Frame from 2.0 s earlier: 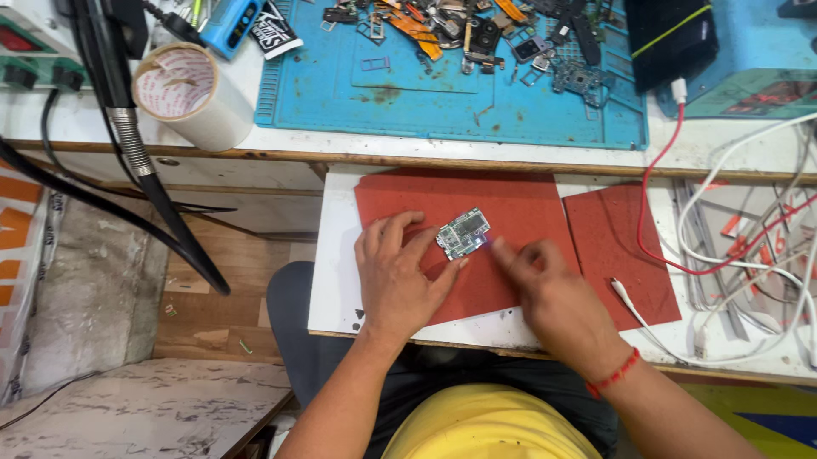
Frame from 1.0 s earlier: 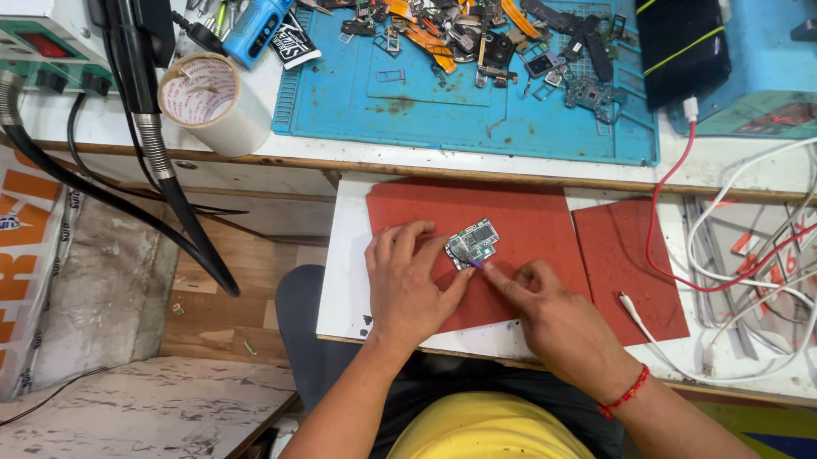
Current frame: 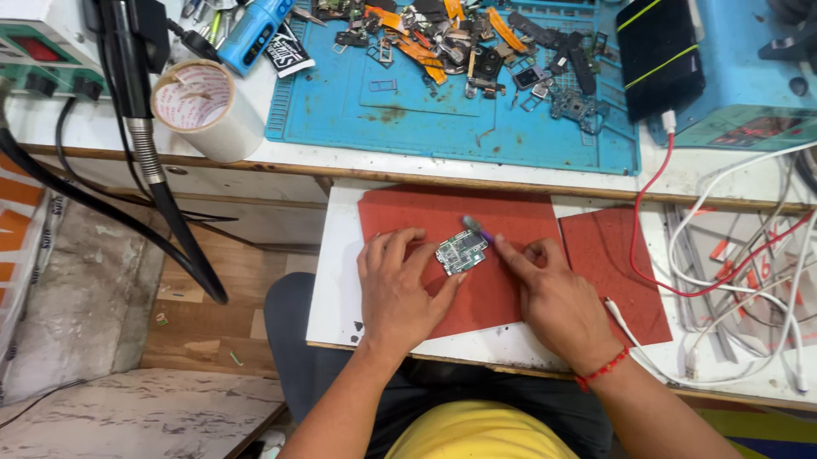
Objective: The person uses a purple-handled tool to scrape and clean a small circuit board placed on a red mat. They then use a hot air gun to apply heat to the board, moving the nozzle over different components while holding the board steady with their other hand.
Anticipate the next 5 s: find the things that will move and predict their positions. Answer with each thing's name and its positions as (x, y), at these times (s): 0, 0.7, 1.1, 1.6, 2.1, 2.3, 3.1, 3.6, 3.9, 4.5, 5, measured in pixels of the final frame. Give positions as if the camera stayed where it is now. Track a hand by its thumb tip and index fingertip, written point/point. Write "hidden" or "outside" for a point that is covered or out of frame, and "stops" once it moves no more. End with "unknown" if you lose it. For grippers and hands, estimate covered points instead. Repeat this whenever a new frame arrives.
purple-handled brush: (485, 236) (468, 268) (464, 274) (466, 271) (479, 254) (477, 261) (471, 264) (476, 277) (469, 273) (466, 266) (475, 282)
left hand: (460, 279)/(439, 248) (461, 283)/(431, 239) (461, 283)/(436, 250) (459, 281)/(437, 247) (464, 281)/(439, 244) (463, 278)/(439, 246) (462, 280)/(439, 250) (460, 282)/(436, 250) (461, 282)/(437, 250) (460, 282)/(435, 240) (463, 286)/(425, 225)
right hand: (526, 279)/(502, 239) (522, 305)/(476, 261) (516, 316)/(474, 272) (520, 314)/(477, 269) (523, 292)/(491, 251) (526, 302)/(487, 256) (517, 309)/(478, 262) (520, 325)/(484, 275) (532, 314)/(480, 270) (513, 302)/(474, 262) (521, 322)/(483, 274)

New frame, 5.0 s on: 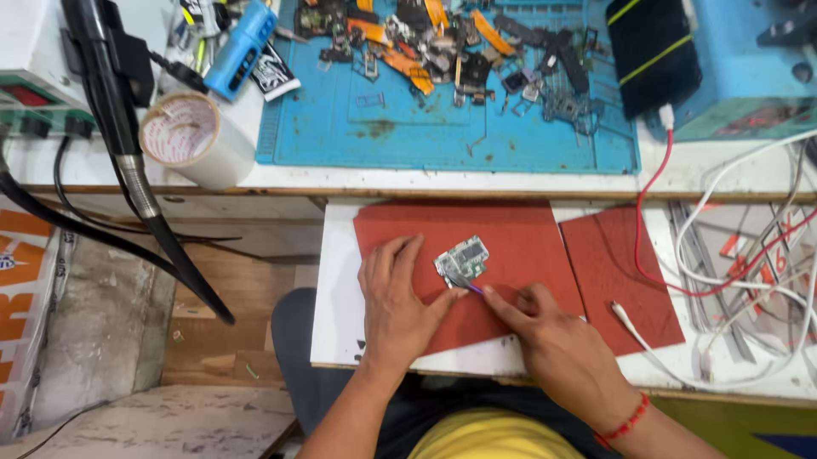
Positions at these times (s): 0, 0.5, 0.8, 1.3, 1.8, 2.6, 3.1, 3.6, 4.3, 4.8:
purple-handled brush: (474, 288) (481, 261) (472, 266) (472, 278) (491, 273) (479, 253) (470, 267) (473, 281) (479, 257) (478, 283)
left hand: (461, 294)/(418, 235) (462, 292)/(433, 258) (462, 293)/(434, 260) (463, 291)/(434, 260) (463, 286)/(433, 257) (462, 289)/(430, 255) (462, 289)/(435, 253) (463, 288)/(432, 248) (460, 290)/(436, 257) (466, 292)/(438, 264)
right hand: (523, 327)/(481, 281) (526, 298)/(494, 257) (521, 312)/(481, 262) (530, 325)/(483, 275) (543, 322)/(505, 273) (526, 287)/(492, 250) (522, 310)/(475, 266) (531, 324)/(481, 277) (525, 308)/(487, 256) (528, 336)/(487, 282)

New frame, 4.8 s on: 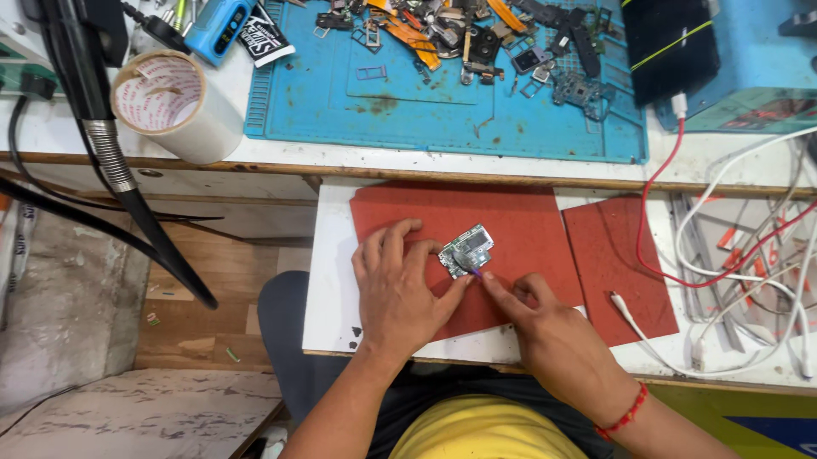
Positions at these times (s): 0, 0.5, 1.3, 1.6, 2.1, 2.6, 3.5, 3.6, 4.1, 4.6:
purple-handled brush: (476, 272) (488, 260) (477, 263) (480, 258) (489, 233) (482, 242) (455, 254) (457, 261) (482, 249) (468, 276)
right hand: (526, 326)/(485, 271) (538, 308)/(499, 255) (527, 302)/(480, 264) (533, 299)/(487, 254) (531, 283)/(500, 238) (538, 281)/(490, 242) (511, 294)/(471, 255) (521, 310)/(472, 261) (530, 296)/(495, 250) (523, 318)/(477, 274)

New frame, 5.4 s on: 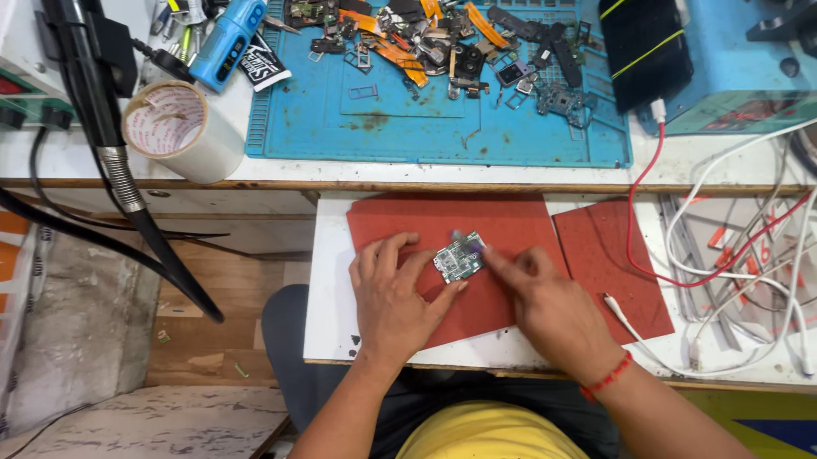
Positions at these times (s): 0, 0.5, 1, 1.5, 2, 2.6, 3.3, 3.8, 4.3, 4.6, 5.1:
purple-handled brush: (475, 249) (486, 243) (484, 253) (487, 271) (461, 281) (469, 278) (465, 269) (481, 254) (476, 263) (471, 268) (482, 250)
right hand: (518, 288)/(488, 249) (529, 285)/(503, 247) (525, 296)/(492, 253) (536, 319)/(496, 268) (517, 322)/(469, 279) (526, 321)/(479, 274) (516, 306)/(475, 263) (520, 297)/(493, 253) (518, 311)/(485, 263) (513, 308)/(480, 268) (523, 290)/(494, 248)

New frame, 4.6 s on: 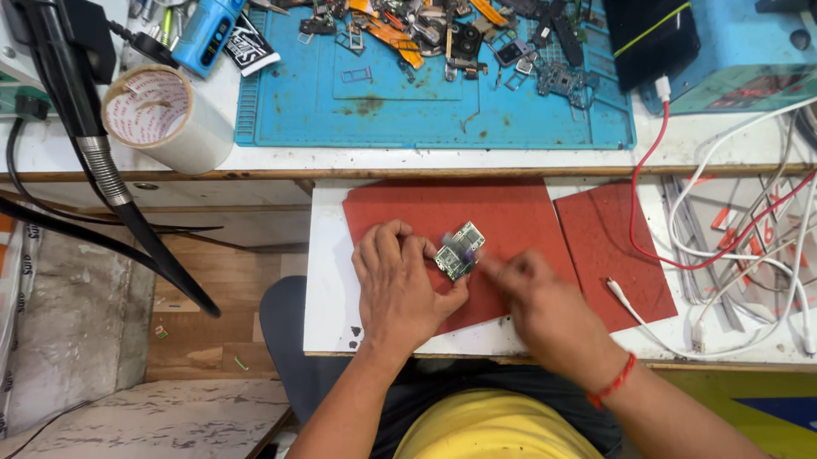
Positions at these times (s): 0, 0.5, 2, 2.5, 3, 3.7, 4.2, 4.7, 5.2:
purple-handled brush: (471, 256) (482, 238) (451, 258) (473, 284) (450, 273) (452, 270) (452, 265) (437, 267) (452, 270)
left hand: (460, 282)/(427, 257) (462, 281)/(424, 252) (467, 290)/(448, 255) (468, 302)/(464, 314) (422, 312)/(432, 274) (422, 303)/(435, 269) (431, 298)/(433, 272) (415, 295)/(421, 269) (432, 299)/(434, 273)
right hand: (515, 295)/(480, 256) (524, 277)/(494, 235) (487, 310)/(477, 258) (498, 283)/(486, 257) (485, 266)/(470, 223) (483, 266)/(474, 223) (473, 260)/(475, 214) (481, 256)/(471, 219) (485, 245)/(474, 218)

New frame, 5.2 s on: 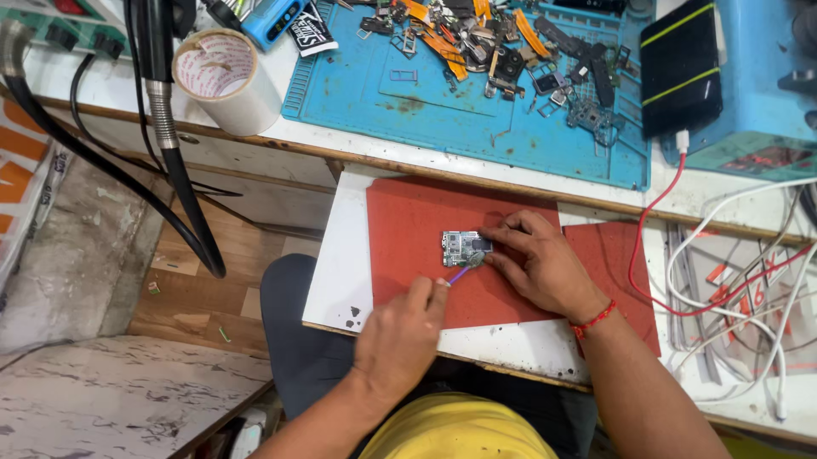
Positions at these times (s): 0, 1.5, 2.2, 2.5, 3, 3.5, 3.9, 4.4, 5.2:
purple-handled brush: (456, 277) (431, 260) (429, 251) (434, 262) (450, 275) (448, 277) (433, 255) (444, 268) (424, 254)
left hand: (432, 300)/(438, 276) (413, 285)/(418, 269) (406, 278)/(410, 264) (410, 292)/(419, 265) (424, 298)/(434, 281) (423, 300)/(429, 283) (408, 284)/(422, 255) (423, 290)/(429, 273) (400, 281)/(408, 261)
right hand: (491, 260)/(486, 232) (485, 276)/(476, 234) (486, 274)/(475, 235) (485, 270)/(477, 234) (482, 267)/(474, 233) (481, 271)/(473, 235) (475, 259)/(482, 221) (488, 254)/(482, 224) (487, 256)/(481, 227)

